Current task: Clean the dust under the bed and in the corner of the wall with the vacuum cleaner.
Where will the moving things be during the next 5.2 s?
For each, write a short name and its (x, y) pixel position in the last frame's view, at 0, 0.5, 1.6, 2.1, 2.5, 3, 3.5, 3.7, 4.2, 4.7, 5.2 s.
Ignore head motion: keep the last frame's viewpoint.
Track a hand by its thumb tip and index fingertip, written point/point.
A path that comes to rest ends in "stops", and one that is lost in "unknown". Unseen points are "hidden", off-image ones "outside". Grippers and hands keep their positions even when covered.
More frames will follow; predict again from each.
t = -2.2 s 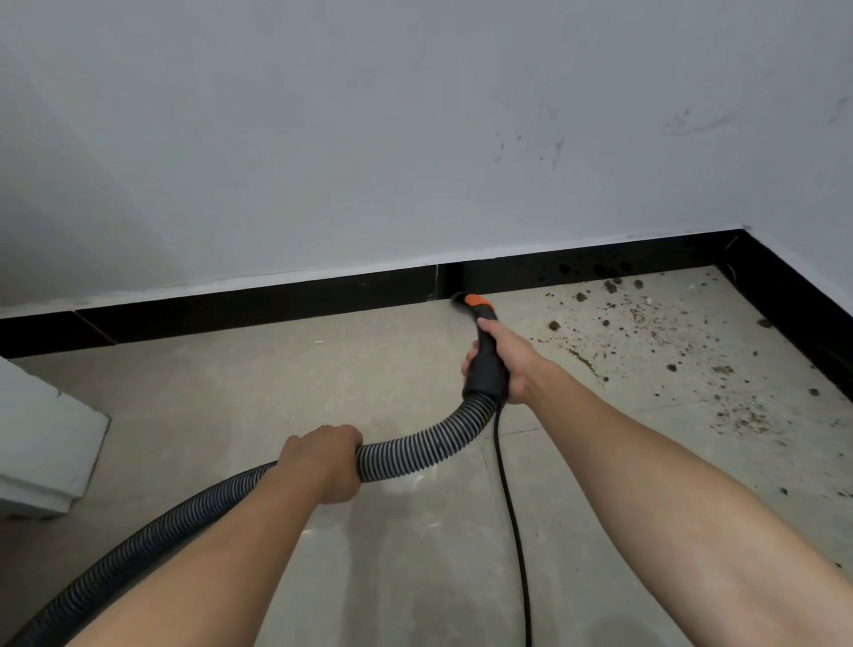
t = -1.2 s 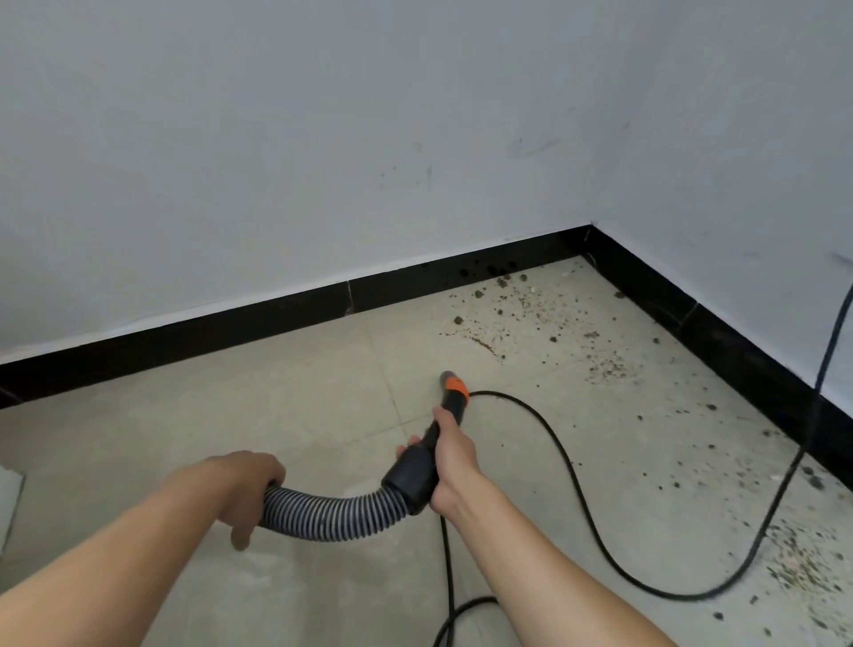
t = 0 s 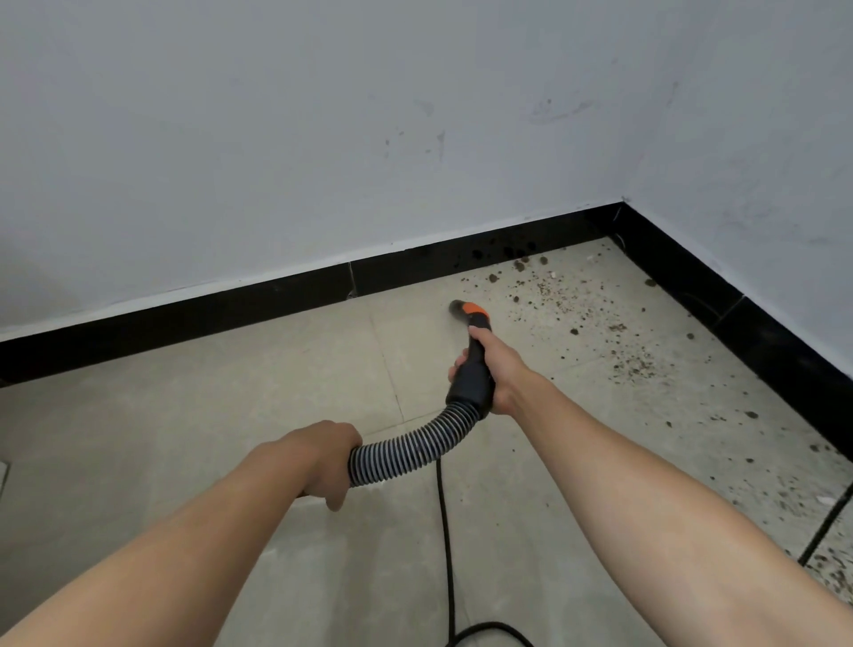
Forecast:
ribbed vacuum hose with black and orange nozzle: (471, 388) (467, 344) (422, 497) (355, 533) (272, 627) (345, 536) (384, 528) (391, 508) (255, 610) (265, 609) (285, 576)
left hand: (340, 502)/(353, 468) (366, 452)/(368, 432) (291, 581)/(306, 537) (191, 644)/(231, 578) outside/(143, 615) (195, 571)/(224, 539) (236, 546)/(262, 521) (244, 557)/(268, 523) (88, 605)/(139, 574) (93, 614)/(140, 573) (97, 621)/(151, 562)
right hand: (462, 331)/(461, 352) (460, 292)/(458, 309) (444, 436)/(441, 445) (377, 460)/(379, 470) (339, 549)/(331, 566) (398, 480)/(396, 500) (438, 479)/(434, 501) (425, 446)/(425, 460) (328, 549)/(318, 569) (339, 548)/(332, 572) (353, 520)/(353, 542)

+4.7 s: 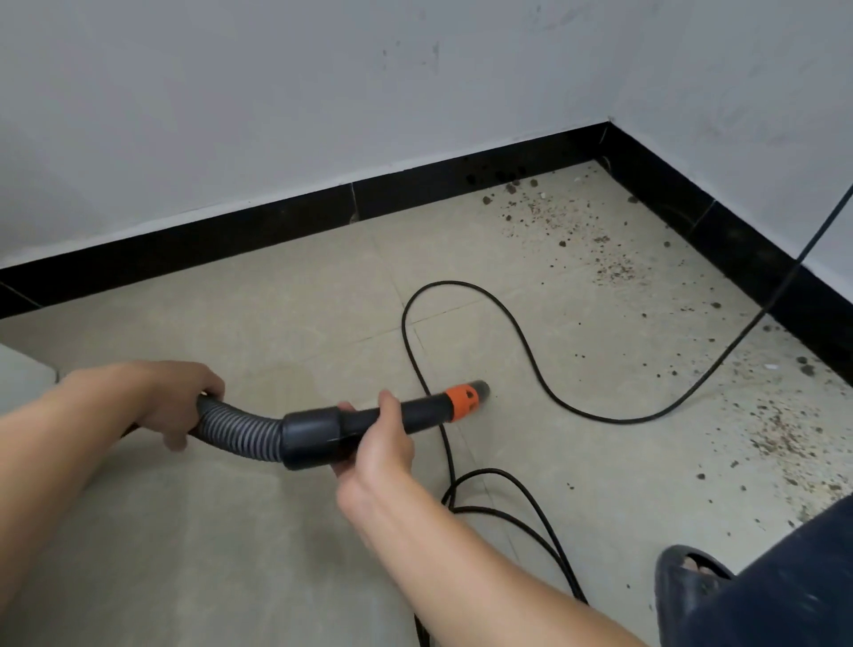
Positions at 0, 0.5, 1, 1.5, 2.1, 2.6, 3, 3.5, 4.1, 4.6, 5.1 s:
ribbed vacuum hose with black and orange nozzle: (313, 438) (327, 414) (311, 433) (369, 387) (470, 364) (473, 336) (531, 304) (572, 259) (578, 231) (553, 222) (542, 204)
left hand: (175, 443)/(206, 418) (181, 442)/(214, 409) (166, 453)/(205, 422) (243, 422)/(262, 396) (354, 387)/(372, 363) (367, 380)/(373, 361) (453, 369)/(442, 356) (530, 355)/(520, 339) (569, 327)/(546, 312) (558, 318)/(541, 310) (543, 292)/(521, 287)
right hand: (370, 389)/(366, 405) (379, 370)/(381, 385) (364, 377)/(364, 393) (409, 338)/(409, 351) (506, 324)/(510, 338) (503, 294)/(501, 308) (548, 269)/(537, 284) (566, 223)/(560, 239) (564, 195)/(558, 211) (531, 189)/(528, 192) (523, 175)/(522, 186)

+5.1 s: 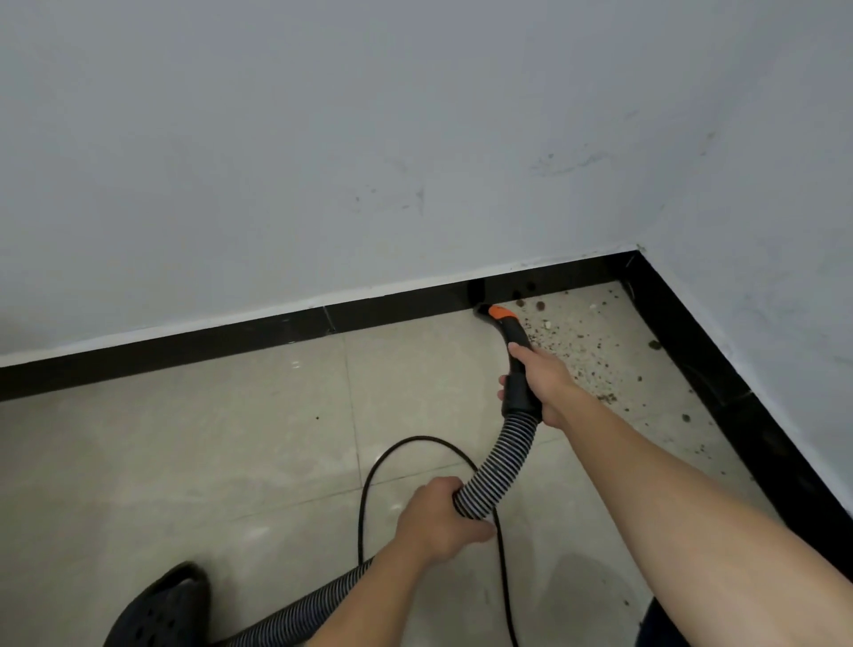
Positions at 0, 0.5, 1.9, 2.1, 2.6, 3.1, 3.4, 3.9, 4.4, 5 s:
ribbed vacuum hose with black and orange nozzle: (521, 398) (460, 457) (522, 376) (491, 366) (519, 350) (561, 340) (575, 332) (548, 385) (606, 407) (568, 436)
left hand: (498, 532)/(474, 516) (503, 645)/(491, 613) (397, 418)/(418, 399) (366, 407)/(391, 386) (409, 387)/(424, 366) (459, 371)/(461, 348) (480, 370)/(479, 345) (427, 386)/(446, 365) (483, 406)/(494, 382) (438, 404)/(463, 388)
right hand: (507, 349)/(507, 354) (402, 421)/(406, 422) (541, 342)/(523, 356) (512, 336)/(496, 350) (548, 320)/(534, 335) (597, 319)/(595, 333) (614, 306)/(610, 327) (590, 365)/(574, 376) (653, 381)/(630, 394) (621, 426)/(599, 430)

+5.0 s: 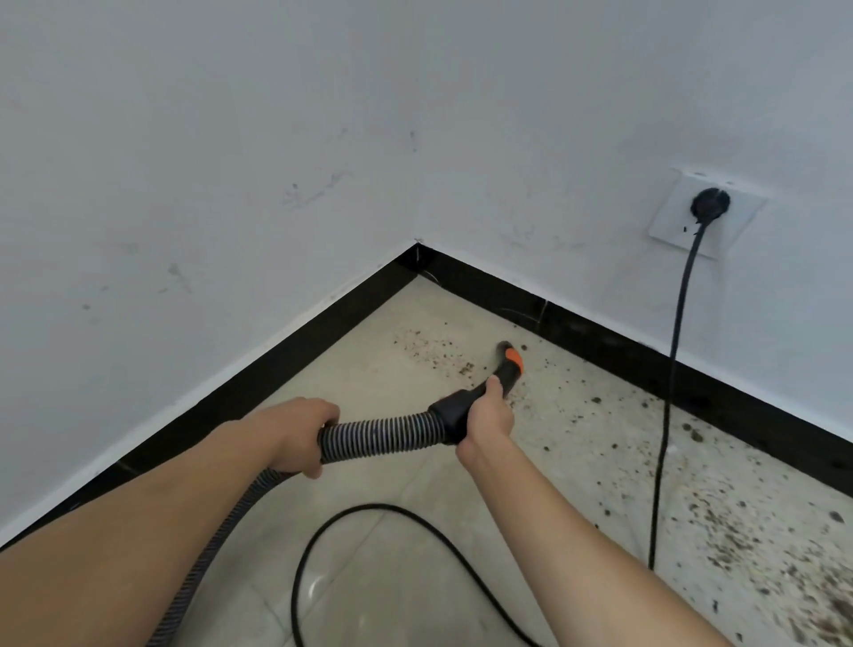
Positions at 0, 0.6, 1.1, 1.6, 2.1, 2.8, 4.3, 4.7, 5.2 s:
ribbed vacuum hose with black and orange nozzle: (453, 415) (411, 425) (420, 392) (411, 384) (430, 369) (422, 363) (242, 577) (303, 525) (362, 539)
left hand: (319, 471)/(335, 437) (269, 538)/(287, 494) (309, 504)/(319, 461) (309, 501)/(321, 454) (336, 470)/(341, 431) (342, 470)/(351, 430) outside outside/(159, 631) (203, 598)/(214, 584)
right hand: (485, 378)/(474, 395) (431, 380)/(423, 399) (428, 350)/(427, 370) (412, 343)/(407, 366) (434, 329)/(428, 351) (416, 320)/(412, 343) (276, 501)/(272, 519) (321, 455)/(315, 479) (394, 474)/(380, 493)

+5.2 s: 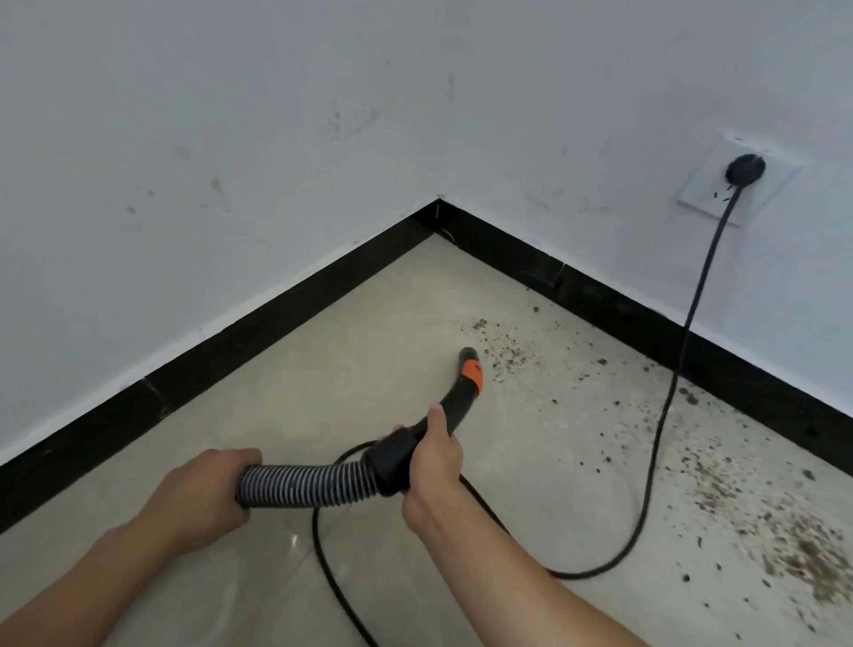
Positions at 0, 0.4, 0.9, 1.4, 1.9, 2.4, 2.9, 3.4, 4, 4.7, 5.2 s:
ribbed vacuum hose with black and orange nozzle: (392, 462) (465, 443) (512, 412) (511, 387) (437, 463) (444, 429) (320, 465) (421, 482) (349, 460) (497, 466) (495, 456)
left hand: (240, 504)/(252, 491) (325, 477)/(330, 465) (378, 481)/(378, 464) (394, 493)/(397, 477) (293, 500)/(298, 487) (343, 484)/(339, 458) (214, 516)/(226, 491) (326, 482)/(328, 470) (273, 465)/(292, 428) (434, 490)/(432, 467) (435, 506)/(430, 481)
right hand: (425, 405)/(409, 423) (498, 394)/(478, 411) (529, 367)/(517, 385) (504, 341)/(500, 361) (462, 410)/(447, 427) (475, 381)/(455, 398) (374, 419)/(361, 433) (473, 457)/(462, 469) (458, 472)/(446, 479) (568, 426)/(563, 432) (545, 395)/(545, 403)

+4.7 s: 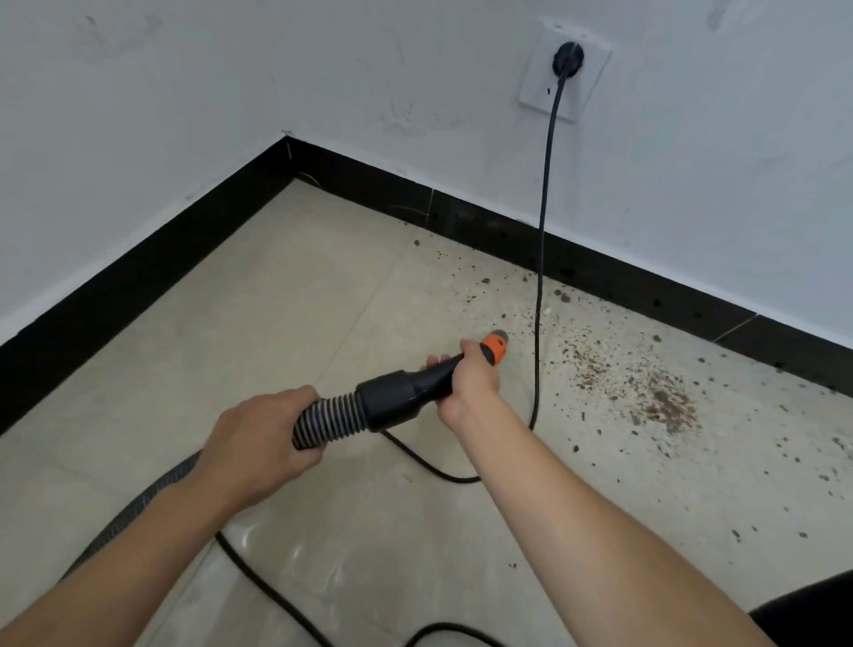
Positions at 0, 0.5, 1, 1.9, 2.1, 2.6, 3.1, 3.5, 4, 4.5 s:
ribbed vacuum hose with black and orange nozzle: (388, 400) (385, 391) (348, 371) (417, 375) (433, 351) (427, 305) (390, 254) (399, 251) (418, 314) (428, 421)
left hand: (325, 442)/(317, 421) (327, 457)/(318, 435) (302, 439)/(285, 424) (385, 428)/(343, 428) (336, 359)/(321, 354) (319, 282)/(296, 261) (310, 283)/(290, 269) (308, 286)/(287, 272) (308, 286)/(288, 276) (335, 288)/(318, 271)
right hand: (450, 344)/(447, 351) (425, 320)/(428, 329) (387, 297)/(388, 304) (447, 313)/(432, 327) (445, 282)/(435, 302) (423, 233)/(420, 242) (355, 195)/(352, 204) (370, 196)/(370, 200) (383, 266)/(381, 263) (422, 340)/(428, 331)

